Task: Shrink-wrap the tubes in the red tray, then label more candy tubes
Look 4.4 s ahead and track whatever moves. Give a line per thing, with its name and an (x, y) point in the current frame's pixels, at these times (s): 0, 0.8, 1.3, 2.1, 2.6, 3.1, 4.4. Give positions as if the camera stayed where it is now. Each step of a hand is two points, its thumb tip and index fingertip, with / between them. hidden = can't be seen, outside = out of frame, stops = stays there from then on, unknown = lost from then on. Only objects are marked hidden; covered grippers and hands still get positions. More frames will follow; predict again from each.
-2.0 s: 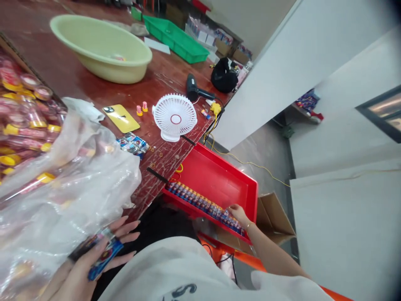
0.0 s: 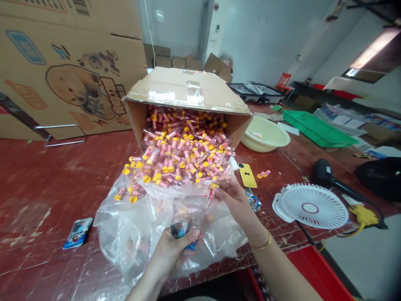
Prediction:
stack of blue label sleeves: (184, 233) (186, 229) (188, 229) (218, 243) (216, 242) (215, 240) (188, 231)
pink candy tube with yellow cap: (211, 194) (200, 225) (206, 229) outside outside hidden hidden
left hand: (199, 229)/(198, 233) (202, 217)/(203, 217) (205, 228)/(205, 226) (240, 247)/(224, 237) unknown
right hand: (215, 189)/(216, 182) (198, 242)/(199, 215) (198, 253)/(205, 217) outside outside outside (219, 208)/(217, 195)

